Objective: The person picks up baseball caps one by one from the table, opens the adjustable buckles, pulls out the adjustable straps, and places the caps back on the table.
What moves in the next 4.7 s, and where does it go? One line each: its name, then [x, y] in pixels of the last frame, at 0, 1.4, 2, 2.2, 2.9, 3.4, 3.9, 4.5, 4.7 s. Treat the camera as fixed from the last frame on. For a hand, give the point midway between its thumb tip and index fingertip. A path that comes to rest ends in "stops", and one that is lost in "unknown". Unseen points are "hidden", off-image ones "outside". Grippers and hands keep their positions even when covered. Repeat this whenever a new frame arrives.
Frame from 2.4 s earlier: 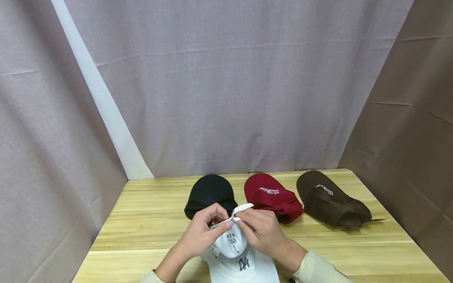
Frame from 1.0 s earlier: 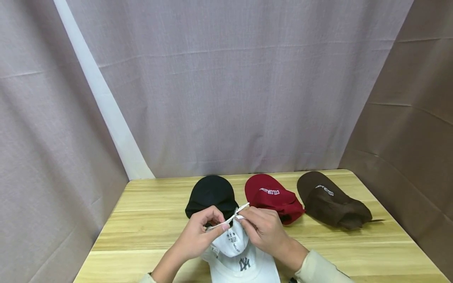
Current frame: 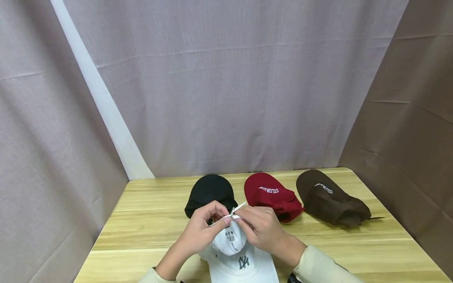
left hand: [237, 217] [237, 217] [239, 216] [238, 217] [234, 218] [228, 218] [234, 225] [224, 234] [223, 230]
right hand: [241, 217] [242, 214] [244, 215] [244, 214] [247, 211] [248, 211] [245, 215] [243, 219] [245, 218]

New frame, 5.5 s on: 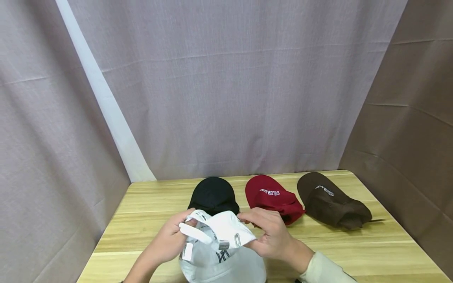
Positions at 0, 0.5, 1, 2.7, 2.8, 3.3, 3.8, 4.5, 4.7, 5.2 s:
white baseball cap: [220, 248] [180, 226] [154, 201] [162, 210] [162, 210] [161, 210] [156, 214] stops
left hand: [208, 221] [163, 199] [134, 180] [153, 233] [152, 233] [151, 230] [165, 219] [200, 196] [202, 186] [207, 191]
right hand: [245, 227] [249, 226] [259, 214] [261, 211] [261, 211] [262, 210] [263, 209] [264, 209] stops

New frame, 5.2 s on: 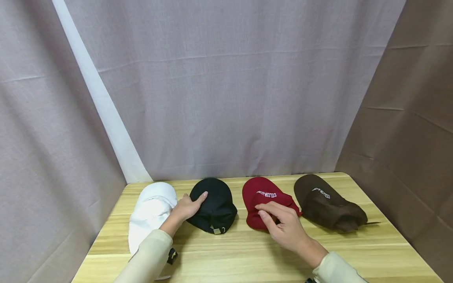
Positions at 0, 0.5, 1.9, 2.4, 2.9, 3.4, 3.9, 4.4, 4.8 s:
black baseball cap: [212, 206] [214, 207] [214, 208] [214, 207] [217, 198] [223, 198] [224, 196] [226, 206] [232, 212]
left hand: [204, 193] [206, 201] [207, 193] [207, 189] [210, 185] [215, 187] [209, 189] [209, 198] [214, 204]
right hand: [264, 211] [261, 212] [259, 214] [255, 219] [242, 228] [245, 213] [255, 204] stops

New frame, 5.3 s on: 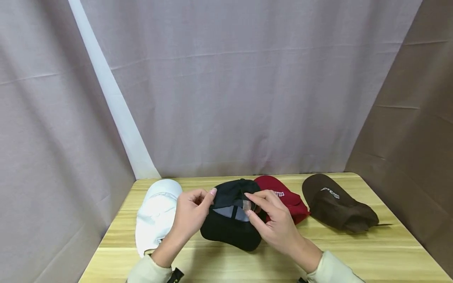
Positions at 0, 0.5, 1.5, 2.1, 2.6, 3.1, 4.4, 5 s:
left hand: [222, 198] [243, 209] [238, 206] [247, 208] [243, 210] stops
right hand: [253, 203] [248, 204] [248, 207] [245, 208] [253, 209] [252, 212] [254, 211] [251, 213]

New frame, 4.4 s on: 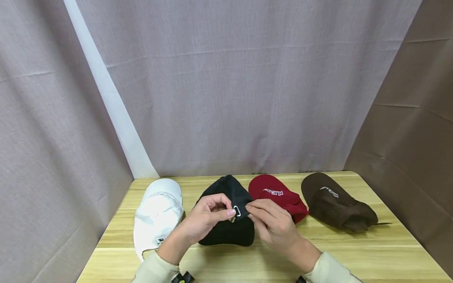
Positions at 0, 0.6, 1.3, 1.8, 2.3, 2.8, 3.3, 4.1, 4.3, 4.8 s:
black baseball cap: [226, 211] [231, 212] [229, 213] [228, 214] [229, 215] [228, 215] [227, 220] [230, 245] [232, 245] [234, 243]

